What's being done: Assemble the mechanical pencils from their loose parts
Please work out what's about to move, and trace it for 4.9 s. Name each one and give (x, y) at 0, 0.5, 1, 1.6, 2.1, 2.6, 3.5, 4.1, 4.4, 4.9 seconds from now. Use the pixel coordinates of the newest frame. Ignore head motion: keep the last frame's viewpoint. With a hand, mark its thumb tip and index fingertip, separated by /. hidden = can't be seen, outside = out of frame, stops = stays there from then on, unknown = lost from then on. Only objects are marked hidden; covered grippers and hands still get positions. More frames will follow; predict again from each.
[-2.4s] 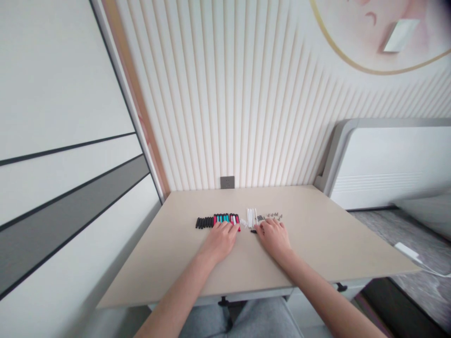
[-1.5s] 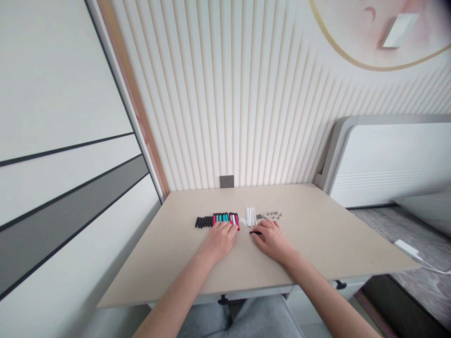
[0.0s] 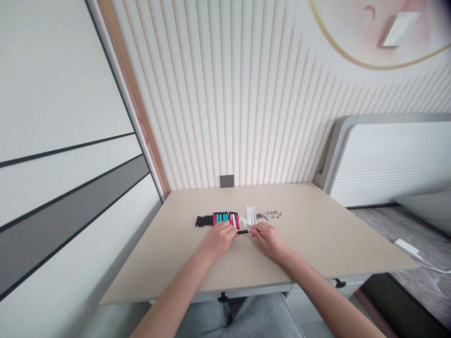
black pen grip tube: (242, 232) (243, 232) (243, 233) (243, 232) (242, 231) (202, 213) hidden hidden (195, 220) (197, 220)
small metal cone tip: (249, 232) hidden hidden hidden hidden (249, 228) (250, 227) (284, 213) stops
left hand: (237, 235)/(237, 236) (238, 234)/(237, 237) (238, 236)/(236, 240) (237, 235)/(235, 238) (236, 234)/(234, 239) (203, 216)/(201, 221) (194, 223)/(192, 224) (194, 221)/(192, 221) (198, 219)/(193, 220) (201, 218)/(195, 222)
right hand: (250, 230)/(251, 238) (251, 231)/(250, 241) (250, 233)/(249, 238) (251, 230)/(250, 240) (251, 231)/(246, 230) (252, 232)/(248, 232) (254, 229)/(250, 229) (286, 216)/(283, 215) stops

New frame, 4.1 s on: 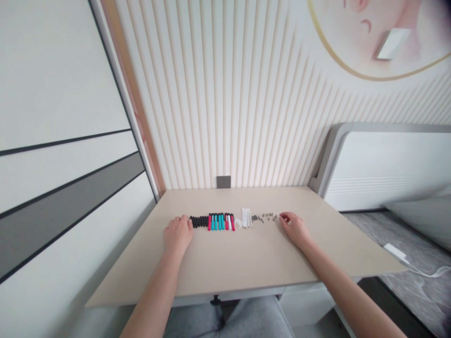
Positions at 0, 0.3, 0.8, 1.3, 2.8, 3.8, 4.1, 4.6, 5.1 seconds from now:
left hand: (189, 221)/(187, 222) (193, 220)/(188, 220) (196, 219)/(190, 222) (200, 220)/(199, 216) (204, 226)/(209, 220) (207, 221)/(209, 213) (206, 221)/(209, 215) (183, 214)/(188, 210) (176, 223)/(179, 219)

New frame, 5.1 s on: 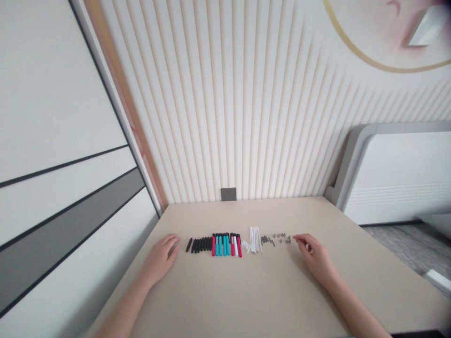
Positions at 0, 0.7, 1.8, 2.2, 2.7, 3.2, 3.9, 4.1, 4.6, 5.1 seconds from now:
red pen barrel with black clip: (214, 245) (214, 245) (214, 245) (214, 245) (214, 245) (214, 247) (241, 276) (246, 274) (234, 263) (237, 272)
left hand: (178, 246)/(181, 241) (185, 252)/(192, 242) (208, 259)/(213, 235) (211, 254)/(215, 235) (210, 251)/(214, 231) (218, 257)/(221, 230) (241, 298)/(244, 269) (236, 284)/(242, 261) (227, 262)/(230, 259) (230, 269)/(234, 266)
right hand: (299, 243)/(293, 241) (285, 271)/(276, 275) (256, 260)/(246, 259) (254, 262)/(245, 262) (253, 265)/(245, 267) (253, 264)/(245, 267) (240, 285)/(232, 280) (244, 275)/(237, 268) (254, 250)/(248, 249) (251, 255)/(245, 256)

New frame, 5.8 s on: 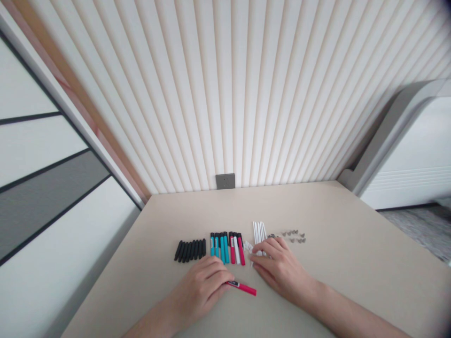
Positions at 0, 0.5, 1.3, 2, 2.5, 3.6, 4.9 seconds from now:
red pen barrel with black clip: (239, 285) (230, 260) (236, 274) (241, 298) (240, 281) (241, 279) (239, 271)
left hand: (230, 286)/(235, 284) (222, 266)/(224, 264) (228, 278)/(232, 277) (238, 292)/(242, 293) (230, 285)/(239, 281) (229, 286)/(237, 282) (229, 280)/(238, 271)
right hand: (258, 263)/(252, 263) (258, 261)/(255, 264) (258, 278)/(251, 275) (258, 314)/(249, 313) (260, 290)/(252, 290) (261, 284)/(253, 286) (263, 251)/(262, 253)

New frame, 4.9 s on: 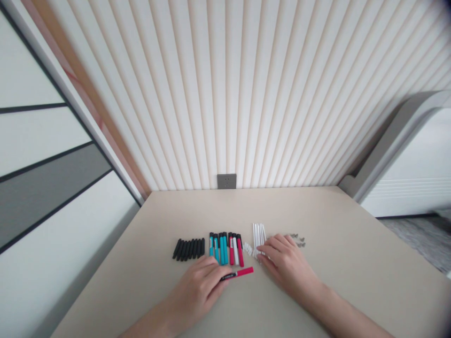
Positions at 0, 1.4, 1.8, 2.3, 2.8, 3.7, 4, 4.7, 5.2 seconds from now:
red pen barrel with black clip: (237, 273) (230, 260) (229, 257) (228, 260) (218, 246) (227, 257) (231, 264) (232, 270) (232, 268)
thin white refill: (265, 235) (267, 238) (266, 239) (265, 233) (250, 248) (252, 259) (256, 265) stops
left hand: (226, 281)/(236, 273) (219, 267)/(226, 261) (218, 266)/(224, 259) (218, 266)/(224, 261) (208, 251)/(213, 246) (216, 261)/(222, 257) (220, 269)/(228, 266) (220, 275)/(228, 272) (220, 274)/(227, 268)
right hand: (261, 254)/(260, 256) (280, 250)/(280, 259) (276, 252)/(278, 260) (276, 248)/(278, 256) (269, 252)/(261, 251) (265, 259)/(256, 258) (264, 267)/(254, 263) (264, 274)/(254, 273) (261, 268)/(253, 270)

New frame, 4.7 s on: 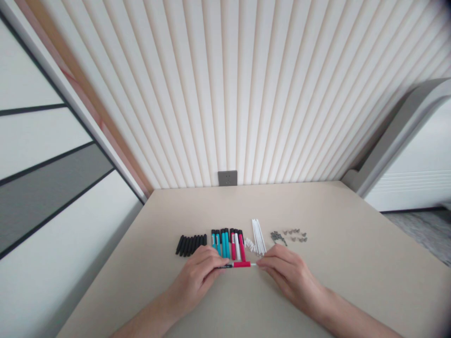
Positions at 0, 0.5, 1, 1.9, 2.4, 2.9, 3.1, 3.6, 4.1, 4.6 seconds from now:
red pen barrel with black clip: (234, 265) (234, 263) (235, 271) (232, 258) (231, 257) (230, 256) (230, 254) (227, 251) (229, 255) (231, 257)
thin white refill: (254, 264) (254, 261) (254, 270) (256, 259) (255, 256) (254, 254) (253, 252) (251, 248) (253, 253) (254, 257)
small metal spring: hidden hidden hidden hidden hidden hidden (268, 239) (261, 244) (260, 253) (259, 257)
left hand: (222, 270)/(230, 266) (222, 268)/(229, 263) (224, 276)/(232, 270) (221, 263)/(227, 258) (221, 262)/(227, 257) (220, 261)/(226, 256) (219, 258)/(224, 255) (218, 256)/(223, 252) (220, 260)/(225, 255) (221, 261)/(226, 257)
right hand: (266, 268)/(255, 268) (263, 262)/(255, 265) (259, 271)/(253, 275) (276, 243)/(272, 244) (274, 243)/(270, 243) (274, 243)/(270, 245) (273, 242)/(265, 238) (270, 249)/(260, 244) (267, 253)/(259, 248) (268, 255)/(259, 246)

